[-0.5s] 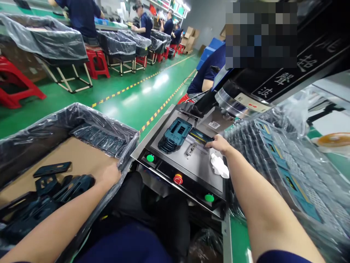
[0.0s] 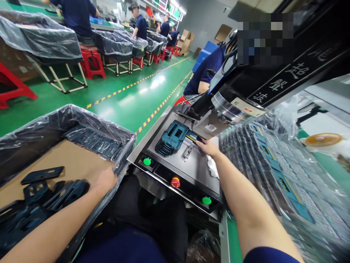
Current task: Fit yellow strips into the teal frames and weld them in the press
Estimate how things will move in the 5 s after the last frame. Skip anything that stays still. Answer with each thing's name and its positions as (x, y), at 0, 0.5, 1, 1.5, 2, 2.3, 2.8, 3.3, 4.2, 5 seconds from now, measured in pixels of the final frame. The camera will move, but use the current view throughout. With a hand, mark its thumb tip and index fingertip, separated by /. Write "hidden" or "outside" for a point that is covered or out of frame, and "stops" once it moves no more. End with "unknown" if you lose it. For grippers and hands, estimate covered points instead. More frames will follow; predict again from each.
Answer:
teal frame with yellow strip: (194, 137) (197, 139) (201, 141) (201, 141) (201, 141) (201, 141) (201, 141) (201, 141) (193, 142) (171, 221)
left hand: (115, 174)/(113, 173) (116, 174)/(114, 172) (121, 173)/(119, 163) (152, 183)/(155, 167) (138, 169)/(138, 155) (123, 169)/(121, 154) (122, 171)/(120, 154) (122, 172)/(120, 155) (124, 172)/(121, 155) (167, 207)/(164, 201)

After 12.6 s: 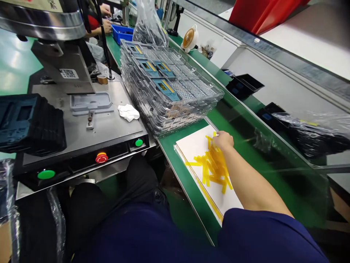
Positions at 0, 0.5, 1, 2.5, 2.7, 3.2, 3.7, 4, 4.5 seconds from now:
teal frame: hidden (82, 209) (84, 204) (82, 204) (82, 205) (83, 203) (87, 202) stops
yellow strip: hidden (147, 159) (91, 194) (86, 201) (90, 197) (91, 196) (96, 198) stops
right hand: (215, 137)/(215, 136) (145, 151)/(145, 146) (101, 183)/(105, 175) (98, 210)/(93, 208) (100, 211)/(96, 207) (104, 200)/(96, 199) (106, 196)/(100, 195) (103, 200)/(104, 191) (98, 204)/(100, 200)

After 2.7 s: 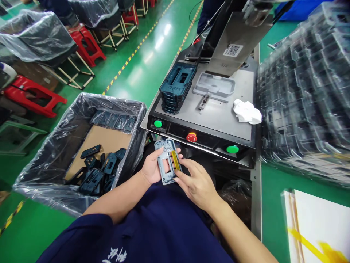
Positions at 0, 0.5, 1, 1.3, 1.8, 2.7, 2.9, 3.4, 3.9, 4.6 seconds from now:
teal frame: (168, 161) (169, 161) (169, 161) (170, 162) (170, 162) (174, 172) (181, 161) (186, 160) (212, 132) (219, 85)
yellow strip: (175, 161) (175, 161) (175, 164) (175, 165) (176, 166) (177, 179) (182, 170) (179, 166) (203, 136) (213, 85)
left hand: (164, 147)/(180, 150) (168, 149)/(178, 149) (171, 153)/(172, 152) (171, 153)/(172, 152) (171, 154)/(172, 153) (182, 166)/(182, 164) (182, 164)/(180, 162) (179, 153)/(175, 154) (159, 142)/(157, 140) (141, 144)/(132, 135)
right hand: (177, 176)/(175, 171) (182, 172)/(177, 166) (182, 170)/(178, 165) (179, 170)/(181, 164) (178, 171)/(175, 168) (185, 159)/(183, 152) (194, 153)/(194, 150) (194, 172)/(203, 145) (218, 146)/(226, 122) (223, 91)/(226, 80)

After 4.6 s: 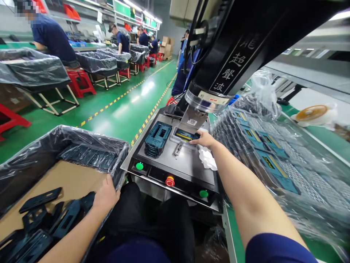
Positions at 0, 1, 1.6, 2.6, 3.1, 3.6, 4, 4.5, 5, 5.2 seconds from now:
teal frame: (187, 136) (185, 136) (186, 135) (186, 135) (186, 135) (186, 135) (185, 133) (185, 135) (194, 158) (198, 165)
yellow strip: (183, 137) (180, 137) (185, 137) hidden hidden hidden (184, 135) (183, 136) (192, 163) (198, 172)
left hand: (117, 186)/(108, 175) (118, 187)/(109, 175) (137, 185)/(132, 170) (120, 176)/(111, 167) (111, 184)/(104, 183) (112, 184)/(107, 184) (113, 184)/(110, 184) (113, 184)/(110, 183) unknown
right hand: (190, 142)/(191, 134) (180, 144)/(182, 137) (204, 194)/(198, 193) (205, 197)/(199, 199) (205, 197)/(199, 197) (200, 160)/(198, 157) (188, 140)/(192, 136) (187, 140)/(186, 141) (197, 169)/(193, 167) (201, 178)/(197, 177)

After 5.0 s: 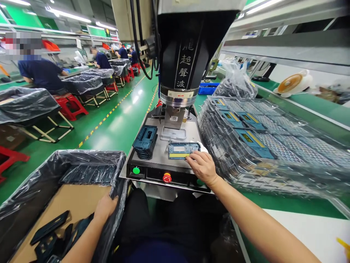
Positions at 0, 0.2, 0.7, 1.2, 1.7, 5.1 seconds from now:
teal frame: (184, 150) (187, 156) (169, 214) (169, 212) (165, 211) (274, 144)
yellow strip: (179, 156) (182, 161) (166, 204) (166, 203) (162, 204) (276, 141)
right hand: (188, 160)/(184, 160) (191, 166)/(188, 167) (173, 199)/(173, 204) (172, 205)/(172, 199) (171, 201)/(169, 202) outside

